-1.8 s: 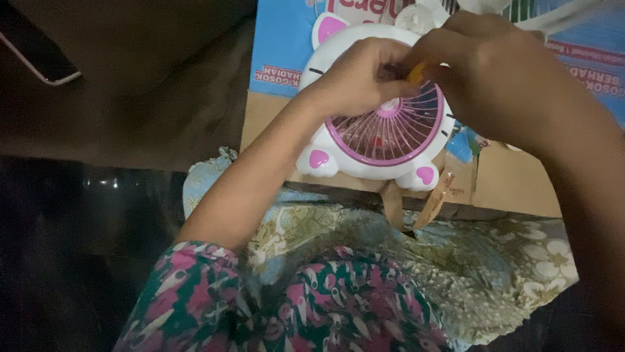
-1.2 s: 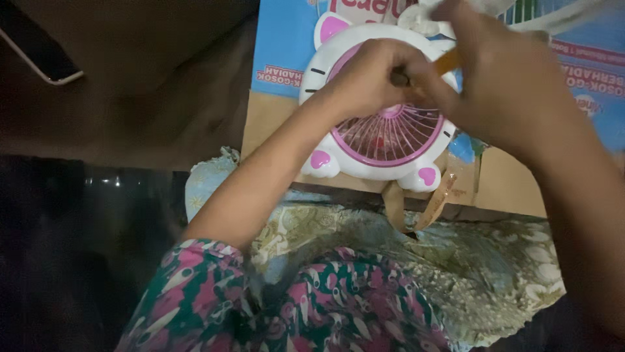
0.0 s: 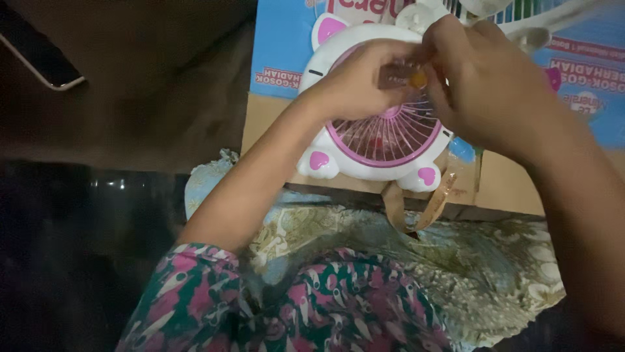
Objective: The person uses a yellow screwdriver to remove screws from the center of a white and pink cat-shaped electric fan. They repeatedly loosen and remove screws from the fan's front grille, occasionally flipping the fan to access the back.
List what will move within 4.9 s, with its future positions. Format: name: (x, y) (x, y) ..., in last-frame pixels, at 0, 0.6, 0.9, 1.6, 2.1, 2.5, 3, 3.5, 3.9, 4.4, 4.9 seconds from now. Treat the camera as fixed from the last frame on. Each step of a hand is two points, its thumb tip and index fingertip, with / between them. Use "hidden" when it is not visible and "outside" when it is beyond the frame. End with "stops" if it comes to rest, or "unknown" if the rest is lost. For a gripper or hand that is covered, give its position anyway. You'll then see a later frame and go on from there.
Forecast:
yellow screwdriver: (417, 79) (416, 80) (418, 78) (397, 32) (376, 46) (366, 45) (373, 45) (369, 44) (391, 25) (495, 69) (466, 86)
left hand: (418, 95)/(429, 61) (412, 98)/(424, 74) (416, 105)/(419, 69) (413, 55)/(414, 50) (385, 76)/(365, 44) (382, 67)/(358, 36) (398, 104)/(361, 35) (392, 101)/(359, 40) (408, 47)/(394, 25) (406, 106)/(418, 69) (398, 112)/(401, 98)
right hand: (424, 74)/(431, 48) (427, 78)/(434, 49) (419, 79)/(437, 56) (440, 58)/(447, 30) (404, 112)/(411, 103) (410, 112)/(411, 98) (415, 117)/(423, 102) (402, 110)/(411, 100) (422, 98)/(433, 82) (537, 51)/(512, 67) (491, 67)/(486, 80)

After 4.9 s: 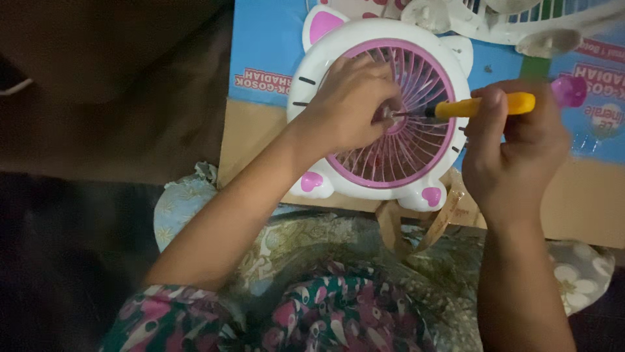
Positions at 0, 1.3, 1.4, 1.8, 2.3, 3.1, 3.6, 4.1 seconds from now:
yellow screwdriver: (463, 108) (412, 108) (426, 111) hidden hidden (415, 105) stops
left hand: (387, 125)/(391, 109) (409, 122)/(421, 107) (413, 122)/(422, 101) (398, 126)/(402, 106) (405, 130)/(402, 102) (427, 130)/(429, 98) (427, 124)/(437, 99) (422, 129)/(430, 96)
right hand: (494, 90)/(487, 101) (421, 137)/(424, 101) (404, 99)/(447, 83) (404, 119)/(406, 105) (406, 114)/(404, 101) (428, 106)/(483, 116) (433, 89)/(497, 107) (433, 94)/(454, 88)

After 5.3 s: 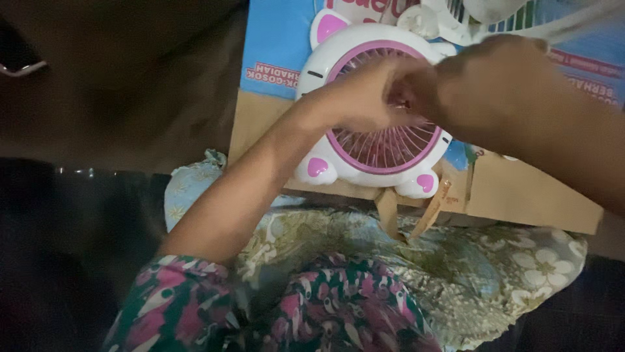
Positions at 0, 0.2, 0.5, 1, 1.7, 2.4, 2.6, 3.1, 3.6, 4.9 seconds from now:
white and pink cat-shaped fan: (381, 106) (381, 106) (381, 106) (381, 106) (381, 106) (381, 106) (381, 106) (381, 106) (381, 106) (437, 104)
yellow screwdriver: (405, 88) (402, 87) (414, 75) (436, 53) (388, 50) (384, 44) (388, 48) (398, 48) (445, 121) (432, 136)
left hand: (421, 123)/(430, 94) (414, 116)/(424, 101) (419, 119)/(427, 97) (427, 70)/(426, 51) (383, 63)/(373, 52) (382, 57)/(370, 47) (388, 58)/(374, 48) (397, 60)/(387, 47) (425, 136)/(436, 99) (387, 112)/(396, 68)
right hand: (417, 112)/(427, 86) (416, 98)/(415, 67) (431, 103)/(451, 90) (467, 69)/(488, 29) (401, 110)/(404, 101) (509, 145)/(520, 138) (520, 151)/(528, 137) (537, 146)/(541, 123) (505, 94)/(468, 110) (434, 145)/(425, 146)

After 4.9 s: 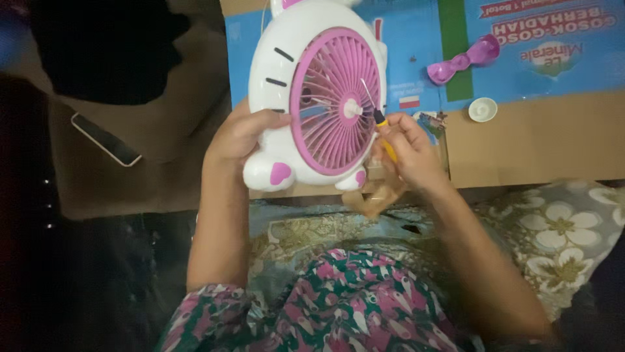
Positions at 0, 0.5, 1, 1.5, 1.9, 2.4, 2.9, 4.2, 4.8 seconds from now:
yellow screwdriver: (381, 121) (369, 137) (395, 131) (397, 126) (396, 128) (396, 123) (385, 119) (373, 118) (389, 110)
left hand: (280, 123)/(291, 89) (264, 130)/(283, 94) (259, 127)/(279, 92) (249, 127)/(269, 97) (250, 130)/(270, 101) (251, 132)/(271, 105) (255, 129)/(273, 101) (255, 125)/(272, 100) (256, 124)/(273, 100)
right hand: (385, 129)/(381, 132) (378, 146)/(371, 139) (395, 139)/(395, 140) (394, 138)/(399, 136) (394, 142)/(404, 139) (402, 136)/(409, 129) (394, 110)/(410, 123) (380, 111)/(401, 130) (387, 113)/(417, 126)

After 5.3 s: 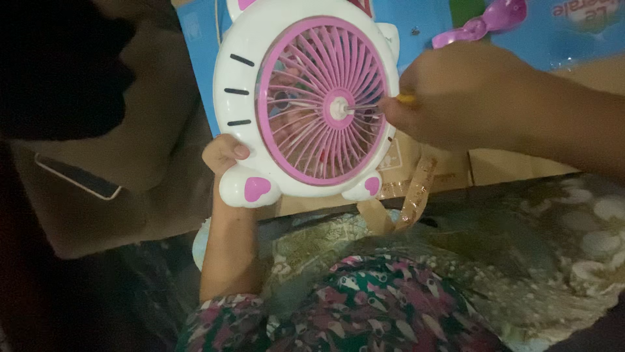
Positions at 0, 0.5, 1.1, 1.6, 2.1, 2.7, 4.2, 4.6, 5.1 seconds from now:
white and pink cat-shaped fan: (310, 99) (321, 91) (316, 89) (316, 91) (316, 103) (310, 101) (311, 107) stops
yellow screwdriver: (395, 102) (404, 97) (396, 90) (363, 95) (383, 93) (348, 83) hidden hidden hidden
left hand: (236, 139)/(250, 107) (251, 140)/(260, 126) (247, 141)/(274, 113) (252, 135)/(276, 100) (266, 134)/(260, 100) (317, 118)/(308, 93) (320, 113)/(304, 81) (307, 107)/(301, 92) (311, 106)/(309, 92)
right hand: (390, 109)/(427, 111) (388, 106)/(426, 81) (398, 112)/(420, 73) (418, 96)/(390, 76) (388, 103)/(395, 86) (348, 98)/(356, 68) (315, 105)/(296, 82) (291, 88)/(319, 78) (269, 93)/(311, 64)

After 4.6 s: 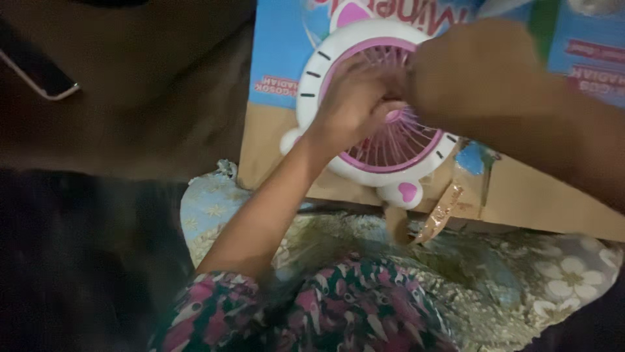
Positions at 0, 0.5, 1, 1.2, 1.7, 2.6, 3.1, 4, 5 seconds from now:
yellow screwdriver: hidden hidden hidden (407, 94) (416, 74) hidden hidden hidden (418, 72)
left hand: (399, 108)/(402, 93) (389, 108)/(391, 96) (384, 107)/(388, 102) (402, 109)/(401, 90) (414, 99)/(411, 62) (406, 105)/(410, 87) (400, 109)/(402, 86) (415, 111)/(414, 80) (423, 108)/(412, 69)
right hand: (412, 88)/(431, 92) (382, 81)/(426, 77) (379, 98)/(392, 86) (424, 6)/(411, 54) (450, 15)/(420, 45) (416, 21)/(423, 60) (402, 57)/(428, 80) (408, 46)/(424, 83) outside/(423, 33)

